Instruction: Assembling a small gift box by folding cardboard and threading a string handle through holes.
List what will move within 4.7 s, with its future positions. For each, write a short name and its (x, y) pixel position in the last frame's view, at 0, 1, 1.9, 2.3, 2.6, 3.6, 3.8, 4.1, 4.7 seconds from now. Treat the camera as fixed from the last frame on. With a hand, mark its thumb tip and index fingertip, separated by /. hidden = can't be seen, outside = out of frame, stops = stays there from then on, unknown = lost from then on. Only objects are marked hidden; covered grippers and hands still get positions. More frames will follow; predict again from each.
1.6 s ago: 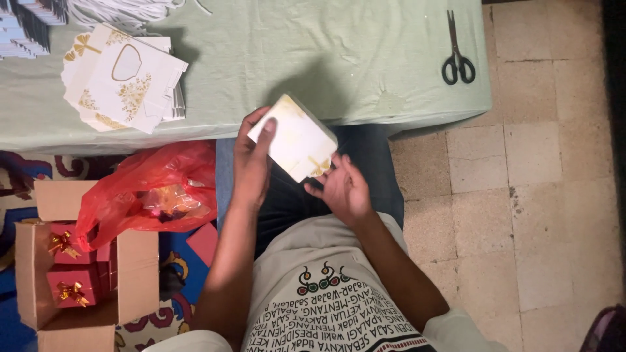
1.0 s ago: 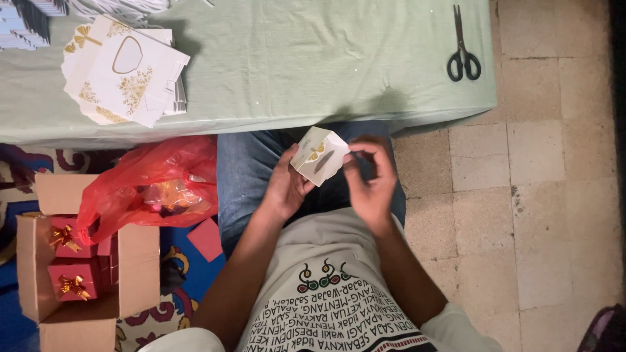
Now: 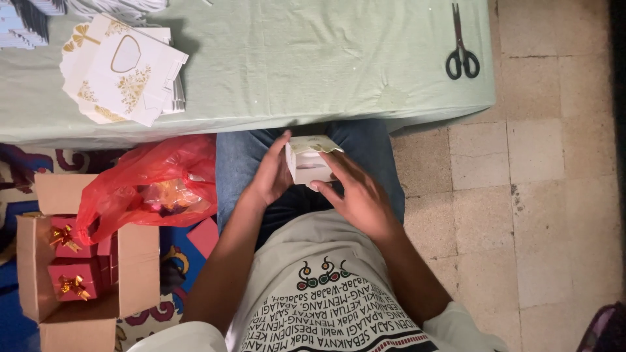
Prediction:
white and gold cardboard gift box: (312, 159) (306, 77) (301, 74) (301, 73) (302, 74) (306, 79) (296, 80) (300, 82) (291, 83)
left hand: (292, 130)/(313, 140) (267, 54)/(310, 49) (264, 49)/(311, 52) (263, 53)/(307, 54) (265, 51)/(309, 52) (273, 51)/(302, 47) (260, 45)/(279, 42) (326, 92)/(269, 59) (245, 52)/(278, 44)
right hand: (314, 183)/(319, 152) (295, 100)/(304, 90) (293, 98)/(290, 94) (294, 109)/(293, 99) (294, 108)/(299, 98) (289, 95)/(285, 91) (305, 110)/(295, 98) (340, 100)/(322, 89) (351, 96)/(355, 75)

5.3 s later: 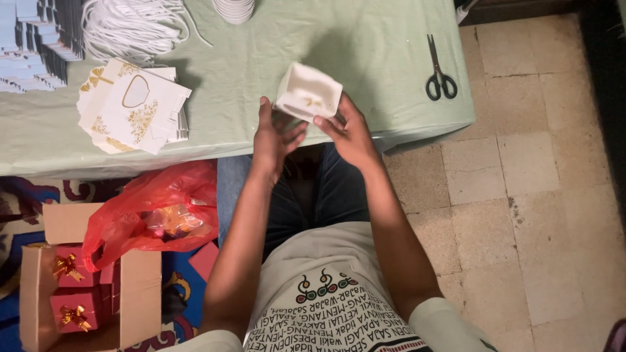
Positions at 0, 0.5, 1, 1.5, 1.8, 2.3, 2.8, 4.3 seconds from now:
white and gold cardboard gift box: (309, 94) (316, 79) stops
white string: (196, 27) (196, 27) (196, 27) (196, 27) (196, 27) (196, 27) (196, 27) outside
left hand: (261, 95)/(281, 108) (300, 99)/(288, 71) (297, 97)/(285, 69) (291, 106)/(279, 79) (290, 107)/(283, 82) (271, 106)/(270, 89) (149, 26)/(157, 29) outside
right hand: (314, 121)/(326, 88) (323, 94)/(332, 60) (322, 98)/(334, 64) (327, 104)/(341, 82) (325, 105)/(333, 86) (321, 127)/(326, 124) (197, 46)/(201, 44) (191, 10)/(189, 9)

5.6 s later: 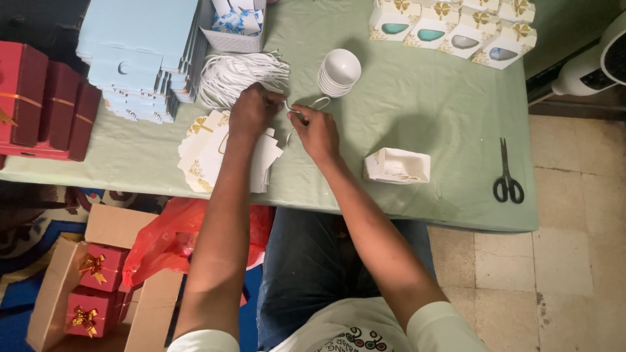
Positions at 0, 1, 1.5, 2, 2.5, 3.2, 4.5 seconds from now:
white and gold cardboard gift box: (397, 166) (397, 166) (397, 166) (396, 162) (390, 168) (380, 177) (371, 178)
white string: (308, 106) (357, 159) (361, 194) (305, 198) (315, 195) (321, 190) (314, 192)
left hand: (276, 106)/(285, 99) (364, 159)/(382, 153) (366, 165)/(372, 159) (370, 174)/(371, 165) (376, 176)/(384, 171) (378, 186)/(385, 184) (366, 190)/(375, 189)
right hand: (292, 115)/(292, 107) (353, 155)/(348, 151) (397, 181)/(404, 175) (390, 174)/(390, 177) (399, 184)/(394, 181) (408, 187)/(391, 195) (400, 185)/(386, 184)

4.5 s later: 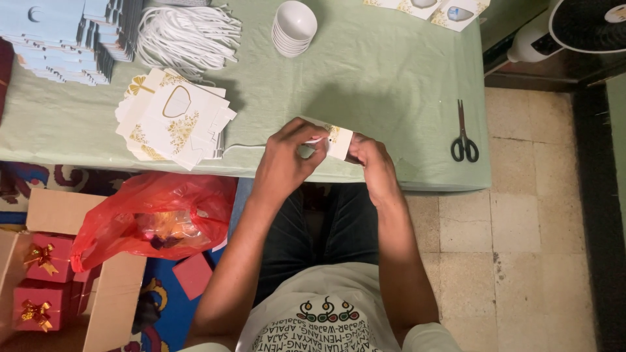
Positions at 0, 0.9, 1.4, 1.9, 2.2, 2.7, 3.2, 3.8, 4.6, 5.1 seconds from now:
white and gold cardboard gift box: (333, 141) (334, 143) (334, 147) (329, 143) (322, 140) (333, 139) (344, 130) (349, 131) stops
white string: (266, 147) (274, 147) (272, 144) (263, 145) (296, 143) (330, 140) (349, 132) (349, 128) (331, 132) (326, 151)
left hand: (320, 142)/(328, 139) (328, 142)/(326, 142) (325, 146)/(322, 144) (319, 146)/(322, 142) (330, 153)/(320, 136) (316, 137)/(321, 128) (343, 139)/(340, 134) (344, 129)/(350, 141) (332, 145)/(329, 138) (327, 146)/(326, 138)
right hand: (356, 139)/(343, 140) (340, 141)/(341, 158) (336, 150)/(322, 146) (326, 144)/(320, 141) (327, 149)/(326, 153) (342, 144)/(339, 145) (359, 130)/(356, 129) (350, 128)/(348, 123) (346, 142)/(340, 136) (339, 145)/(331, 139)

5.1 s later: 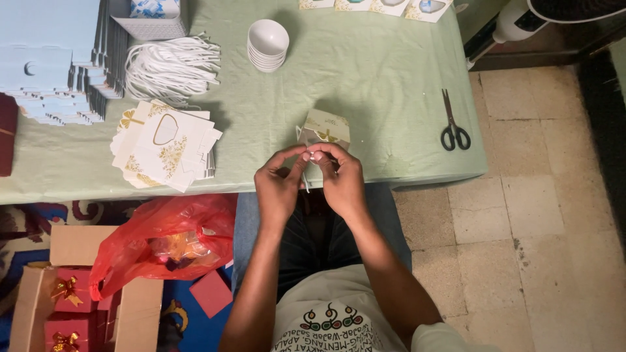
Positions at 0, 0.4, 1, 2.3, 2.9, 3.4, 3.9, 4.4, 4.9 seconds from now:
white and gold cardboard gift box: (326, 132) (327, 130) (318, 129) (323, 128) (325, 127) (322, 128) (318, 121) (308, 116) (309, 117)
white string: (306, 158) (305, 149) (303, 150) (305, 164) (313, 172) (312, 172) (311, 158) stops
left hand: (307, 154)/(305, 146) (311, 156)/(297, 152) (304, 160)/(294, 161) (316, 164)/(314, 157) (308, 166)/(320, 161) (306, 163)/(317, 157) (306, 156)/(313, 155) (306, 153)/(311, 156) (310, 151)/(313, 155)
right hand: (318, 151)/(310, 147) (318, 153)/(317, 145) (311, 158)/(314, 149) (319, 163)/(325, 152) (320, 165)/(335, 148) (322, 161)/(335, 143) (315, 158)/(318, 149) (314, 156)/(324, 154) (317, 153)/(317, 149)

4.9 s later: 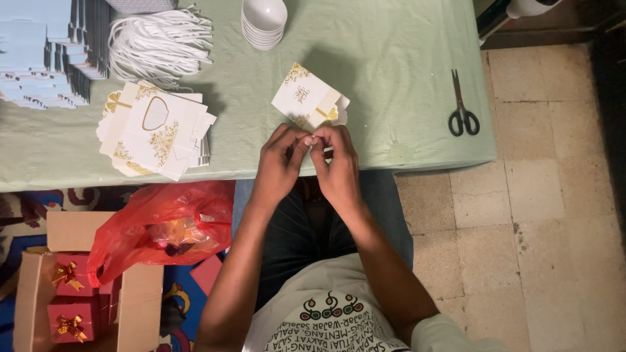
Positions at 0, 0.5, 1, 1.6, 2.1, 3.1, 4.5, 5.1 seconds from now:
white and gold cardboard gift box: (309, 99) (302, 105) (299, 105) (301, 106) (301, 105) (305, 107) (333, 117) (325, 129)
white string: (313, 139) (313, 140) (312, 138) (310, 142) (313, 146) (312, 150) (280, 134) (293, 152)
left hand: (310, 136)/(313, 141) (310, 135)/(311, 137) (306, 134)/(310, 138) (306, 132)/(311, 136) (310, 139)/(314, 133) (303, 138)/(306, 139) (279, 124)/(279, 124) (305, 125)/(303, 108)
right hand: (317, 138)/(318, 134) (318, 139)/(313, 137) (317, 136)/(321, 131) (316, 136)/(314, 128) (320, 136)/(320, 133) (332, 137)/(328, 137) (361, 108)/(358, 107) (345, 111)/(336, 106)

